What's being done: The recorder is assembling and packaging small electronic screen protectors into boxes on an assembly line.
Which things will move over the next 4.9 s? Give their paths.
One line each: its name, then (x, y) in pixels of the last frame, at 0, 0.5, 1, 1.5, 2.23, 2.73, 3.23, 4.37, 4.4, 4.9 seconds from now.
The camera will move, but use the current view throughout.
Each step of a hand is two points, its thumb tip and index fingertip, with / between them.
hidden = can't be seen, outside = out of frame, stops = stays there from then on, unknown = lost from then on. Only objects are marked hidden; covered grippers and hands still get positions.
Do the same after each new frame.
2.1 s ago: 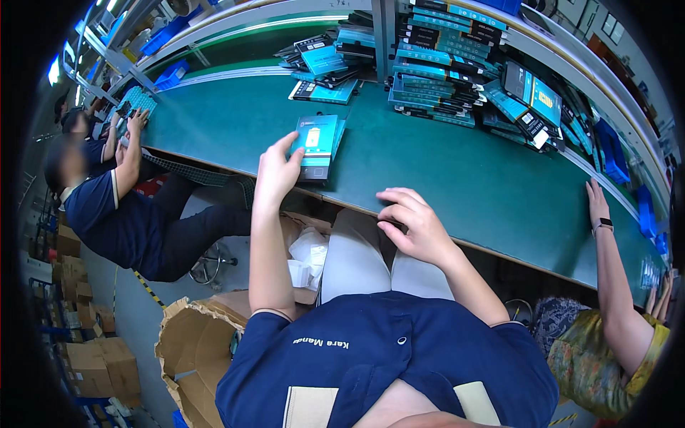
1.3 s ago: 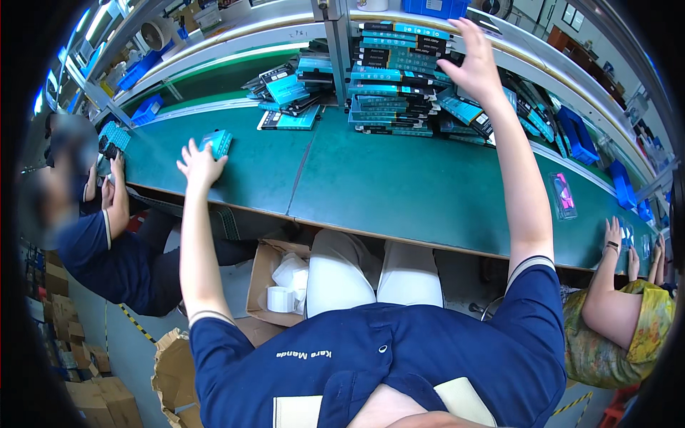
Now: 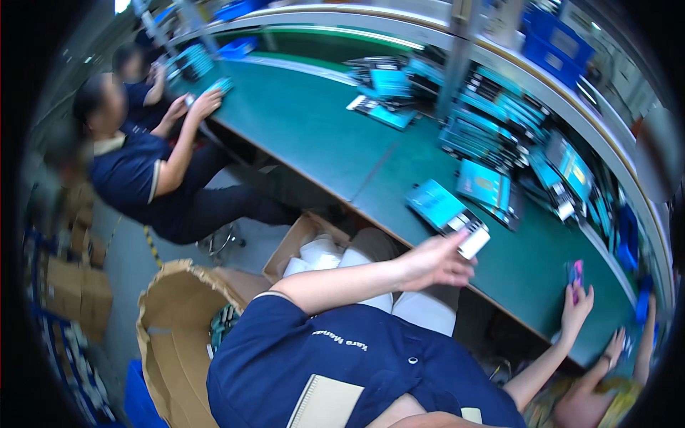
teal and black packaging box: (445, 216) (457, 219) (442, 222) (434, 224) (438, 226) (479, 214) (479, 226) (333, 134) (331, 131) (311, 121)
clear and pink screen protector pack: (576, 278) (517, 254) (492, 251) (500, 246) (508, 249) hidden hidden hidden hidden hidden
left hand: (463, 234)/(473, 249) (462, 253)/(475, 218) (461, 256)/(468, 210) (444, 253)/(459, 209) (444, 258)/(459, 212) (481, 248)/(479, 182) (473, 200)/(465, 180) (327, 141)/(320, 130) (322, 136)/(319, 128) (368, 140)/(359, 124)
right hand: (571, 288)/(577, 283) (511, 270)/(523, 271) (492, 271)/(506, 268) (490, 264)/(507, 256) (499, 271)/(511, 259) (504, 239)/(506, 212) (484, 218)/(486, 207) (418, 272)/(420, 244) (418, 271)/(420, 243) (461, 244)/(464, 222)

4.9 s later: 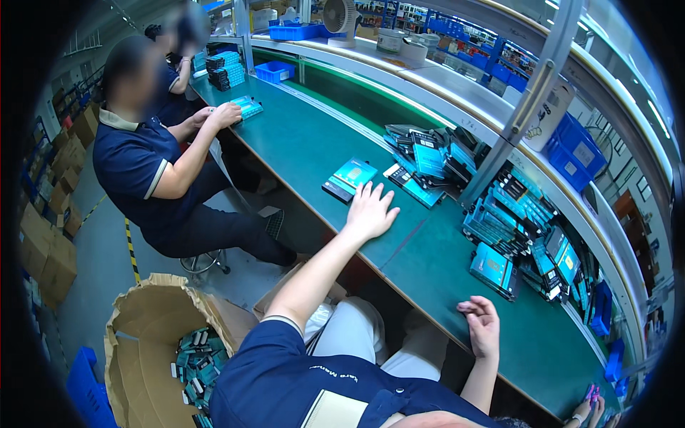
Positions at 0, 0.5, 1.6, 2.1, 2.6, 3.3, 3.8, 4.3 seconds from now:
right hand: (467, 317)/(472, 299) (503, 305)/(504, 303) (476, 299)/(477, 298) (468, 306)/(468, 303) stops

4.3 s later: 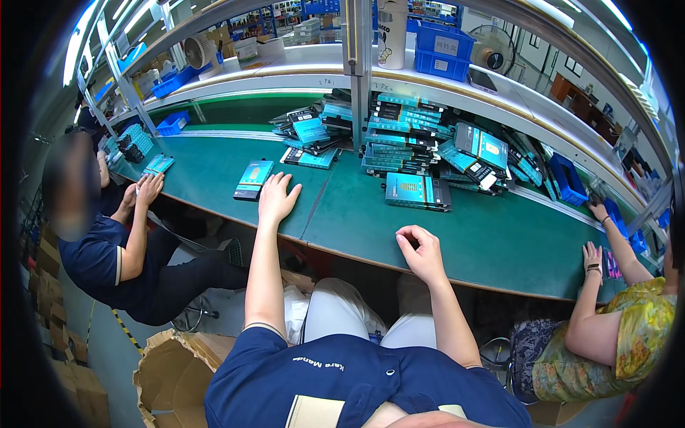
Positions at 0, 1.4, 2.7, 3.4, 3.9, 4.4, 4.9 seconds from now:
teal and black packaging box: (416, 192) (425, 192) (418, 191) (418, 249) (421, 251) (403, 249) (430, 212)
teal and black packaging box: hidden (436, 201) (413, 175) (405, 201) stops
clear and pink screen protector pack: hidden hidden hidden (548, 237) (487, 243) (454, 246) hidden
right hand: (401, 237)/(401, 235) (407, 230)/(406, 230) (457, 200)/(454, 193) (470, 205)/(469, 201) (489, 256)/(493, 240) (458, 265)/(463, 255) (459, 209)/(437, 200)

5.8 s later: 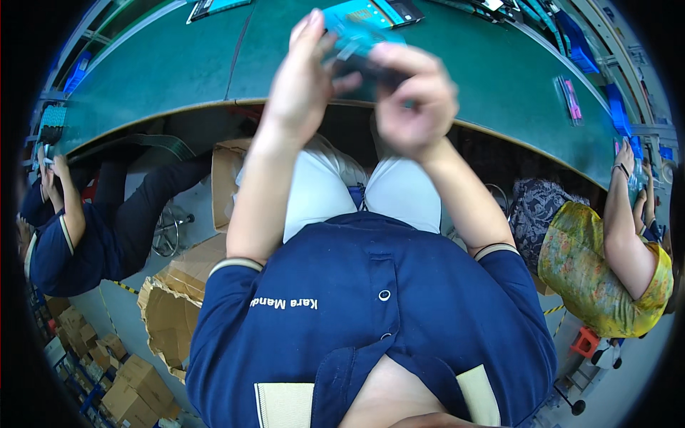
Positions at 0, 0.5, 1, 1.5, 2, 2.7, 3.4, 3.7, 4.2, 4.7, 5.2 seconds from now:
teal and black packaging box: (362, 56) (217, 71) (217, 71) (217, 71) (217, 71) (217, 71) (189, 53) (136, 66) (127, 63) (124, 71) (124, 71)
teal and black packaging box: (372, 13) (372, 13) (354, 77) (360, 87) (382, 70) (353, 52) (182, 50) (133, 63) (125, 61) (122, 67) (122, 67)
clear and pink screen protector pack: (568, 101) (568, 101) (526, 83) (417, 108) hidden hidden hidden hidden hidden hidden hidden
left hand: (326, 27)/(333, 22) (316, 75)/(298, 41) (357, 73)/(344, 53) (369, 107)/(371, 53) (381, 28)/(353, 13) (336, 38)/(313, 16) (202, 63)/(171, 55) (147, 66)/(128, 72) (142, 62)/(108, 78) (146, 67)/(109, 99) (147, 78)/(124, 101)
right hand: (357, 86)/(385, 82) (381, 84)/(377, 60) (521, 98)/(528, 96) (415, 115)/(415, 102) (412, 37)/(400, 23) (360, 87)/(386, 90) (368, 72)/(373, 68) (374, 71)/(378, 68) (376, 63)/(381, 62) (378, 64)/(379, 64) (370, 67)/(373, 65)

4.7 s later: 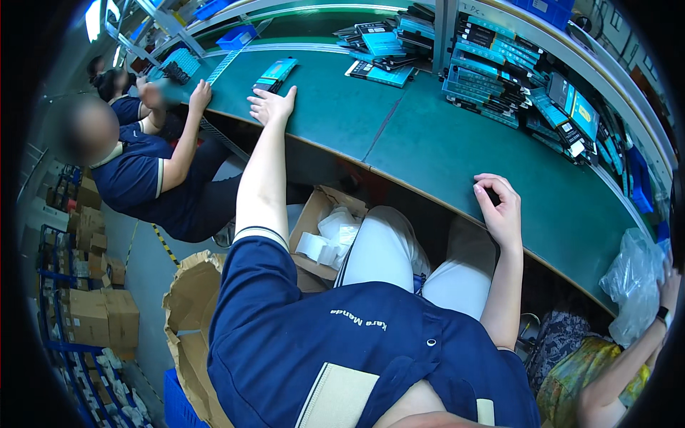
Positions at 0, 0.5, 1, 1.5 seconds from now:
left hand: (295, 88)/(251, 91) (294, 99)/(263, 102) (334, 171)/(318, 156) (360, 266)/(352, 262)
right hand: (479, 189)/(480, 189) (473, 190)/(475, 188) (472, 187)/(475, 187) (468, 215)/(466, 214)

